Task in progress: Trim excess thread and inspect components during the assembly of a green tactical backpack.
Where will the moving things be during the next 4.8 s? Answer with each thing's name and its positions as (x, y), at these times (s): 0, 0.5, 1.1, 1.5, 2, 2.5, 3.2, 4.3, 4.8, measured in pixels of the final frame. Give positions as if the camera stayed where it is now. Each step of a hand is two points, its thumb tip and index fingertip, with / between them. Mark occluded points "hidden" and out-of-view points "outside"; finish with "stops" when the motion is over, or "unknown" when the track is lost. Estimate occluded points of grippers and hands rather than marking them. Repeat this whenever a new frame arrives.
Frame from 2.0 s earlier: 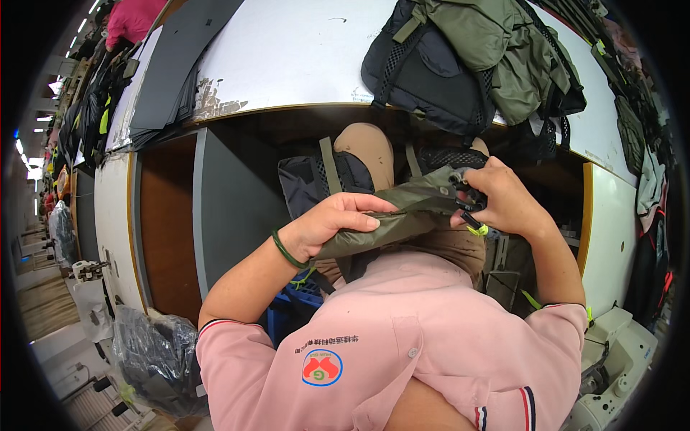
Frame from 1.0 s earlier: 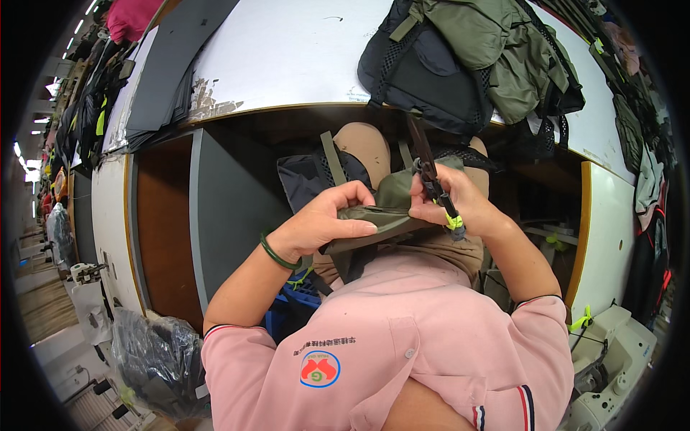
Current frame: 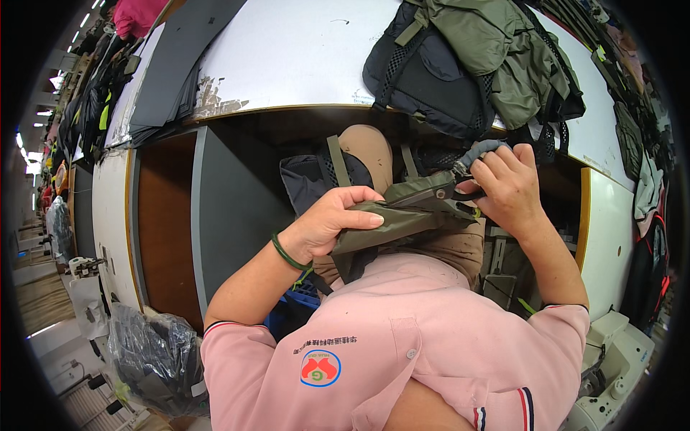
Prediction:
black-handled scissors with neon tie: (444, 193) (440, 194) (451, 199) (437, 209) (436, 208) (440, 204) (450, 224) (475, 188) (511, 43)
green and black backpack panel: (388, 221) (388, 221) (388, 221) (389, 225) (388, 225) (383, 202) (390, 204) (377, 234) hidden
green and black backpack panel: (455, 56) (455, 56) (455, 56) (455, 56) (455, 56) (455, 56) (455, 56) (455, 56) (464, 37)
left hand: (380, 220)/(385, 207) (381, 219)/(385, 206) (381, 224)/(388, 206) (382, 226)/(389, 208) (384, 230)/(392, 210) (358, 242)/(361, 243) (361, 234)/(382, 229) (324, 260)/(329, 252) (275, 342)/(280, 338)
right hand: (466, 181)/(481, 176) (461, 182)/(475, 179) (450, 229)/(469, 200) (445, 238)/(467, 211) (446, 239)/(467, 213) (430, 224)/(440, 211) (447, 242)/(469, 213) (467, 208)/(490, 192) (496, 50)/(516, 57)

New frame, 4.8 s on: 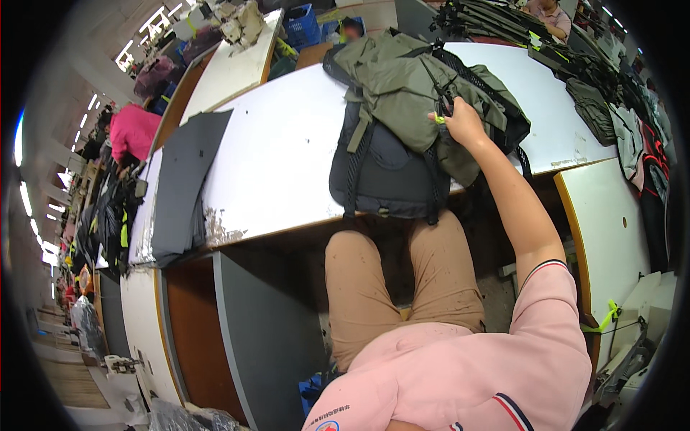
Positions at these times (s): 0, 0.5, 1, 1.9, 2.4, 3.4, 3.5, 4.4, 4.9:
black-handled scissors with neon tie: (443, 102) (451, 74) (421, 120) (401, 120) (398, 139) (405, 252) (404, 254) (449, 257) (451, 264)
green and black backpack panel: (401, 121) (399, 119) (380, 139) (354, 173) (354, 184) (313, 280) (314, 279) (367, 318) (375, 321)
left hand: (313, 423)/(318, 419) (308, 319)/(308, 317) (389, 154)/(362, 119) (363, 310)/(370, 312) (368, 198)/(354, 170) (240, 326)/(247, 319) (243, 326)/(246, 319) (385, 309)/(386, 299) (385, 310)/(392, 302)
right hand: (432, 117)/(452, 113) (441, 81)/(462, 80) (409, 129)/(422, 112) (406, 127)/(410, 116) (379, 164)/(386, 151) (394, 274)/(400, 257) (394, 273)/(399, 257) (428, 295)/(438, 278) (469, 268)/(473, 240)

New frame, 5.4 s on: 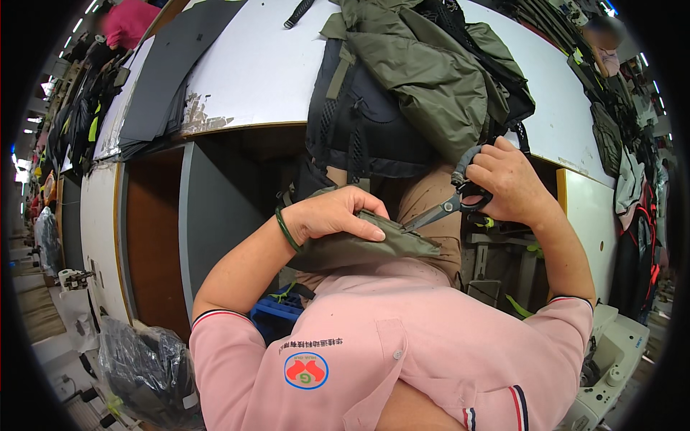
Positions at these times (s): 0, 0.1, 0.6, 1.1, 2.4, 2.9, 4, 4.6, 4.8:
black-handled scissors with neon tie: (451, 205) (450, 204) (451, 203) (451, 200) (447, 208) (448, 206) (438, 221) (441, 214) (438, 228)
green and black backpack panel: (364, 248) (364, 248) (363, 246) (363, 244) hidden (364, 251) (360, 246) (361, 249) (318, 214)
right hand: (471, 199)/(480, 184) (470, 198)/(480, 183) (470, 199)/(481, 186) (469, 207)/(480, 184) (475, 203)/(471, 188) (470, 199)/(475, 189) (449, 249)/(468, 217) (441, 246)/(457, 225) (430, 251)/(441, 237)

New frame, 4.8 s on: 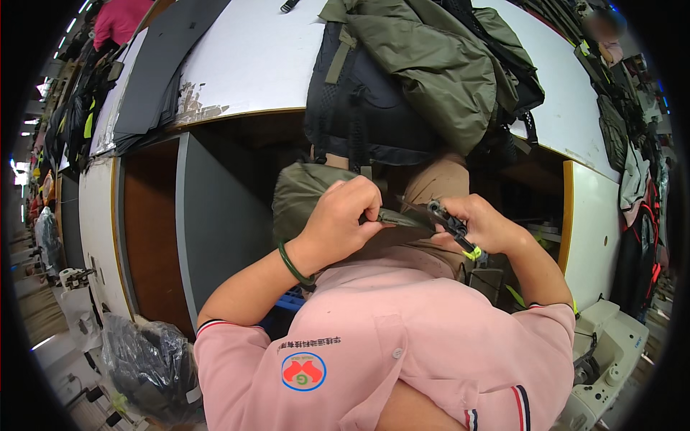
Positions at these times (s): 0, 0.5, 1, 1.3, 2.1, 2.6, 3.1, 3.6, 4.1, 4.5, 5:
black-handled scissors with neon tie: (444, 220) (462, 224) (465, 231) (466, 232) (447, 227) (451, 227) (457, 227) (467, 220) (437, 229) (423, 230) (431, 228)
green and black backpack panel: (318, 205) (351, 205) (362, 205) (364, 207) (361, 226) (366, 236) (368, 239) (368, 235) (366, 215) stops
left hand: (383, 227)/(370, 217) (368, 229)/(356, 233) (366, 232)/(353, 237) (367, 233)/(355, 238) (338, 227)/(327, 220) (337, 264)/(336, 252) (326, 277)/(330, 268) (337, 259)/(333, 248) (338, 253)/(345, 255) (343, 252)/(347, 253) (350, 248)/(350, 250)
right hand: (436, 244)/(447, 229) (456, 257)/(471, 227) (474, 248)/(494, 224) (477, 248)/(498, 227) (448, 237)/(460, 225) (454, 234)/(467, 224) (462, 233)/(470, 222) (471, 225)/(480, 216) (451, 239)/(471, 216) (442, 234)/(460, 214) (446, 235)/(458, 220)

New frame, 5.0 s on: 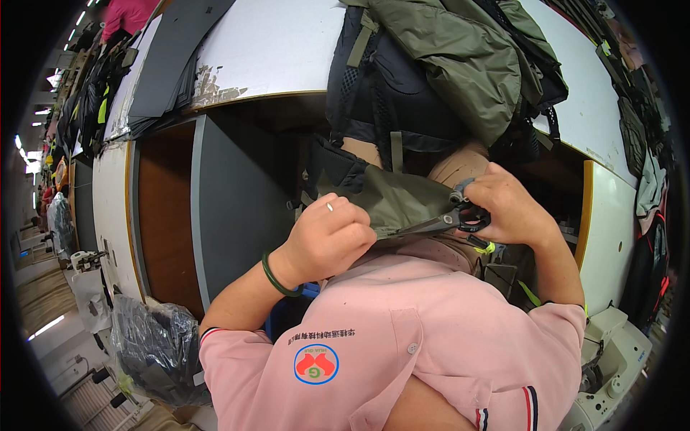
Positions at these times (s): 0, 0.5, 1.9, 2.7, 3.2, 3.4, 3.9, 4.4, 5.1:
black-handled scissors with neon tie: (452, 219) (453, 208) (450, 209) (452, 199) (453, 197) (452, 197) (450, 190) (458, 191) (458, 183)
green and black backpack panel: (388, 200) (384, 226) (385, 228) (384, 223) stops
left hand: (369, 235)/(369, 237) (378, 237)/(391, 224) (384, 230)/(398, 220) (374, 215)/(394, 206) unknown
right hand: (466, 226)/(479, 212) (461, 236)/(479, 211) (465, 224)/(487, 205) (468, 200)/(484, 185) (468, 199)/(486, 185) (468, 196)/(485, 185) (451, 204)/(475, 179) (471, 189)/(488, 176) (471, 182)/(488, 177)

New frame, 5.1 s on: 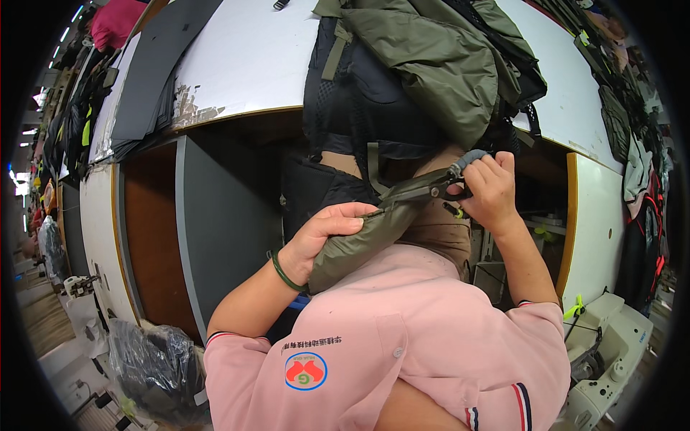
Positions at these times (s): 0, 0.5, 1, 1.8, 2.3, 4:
black-handled scissors with neon tie: (439, 190) (423, 201) (429, 191) (431, 198) (428, 193) (409, 221)
green and black backpack panel: (369, 231) (365, 238) (364, 235) (371, 233) (375, 235) (353, 223)
left hand: (358, 223)/(380, 212) (368, 203)/(372, 211) (358, 231)/(362, 219) (370, 223)/(372, 211) (376, 231)/(377, 218) (342, 256)/(344, 259)
right hand: (452, 187)/(469, 181) (403, 237)/(409, 215) (411, 220)/(423, 202) (462, 185)/(469, 181) (456, 186)/(465, 180) (435, 214)/(445, 192)

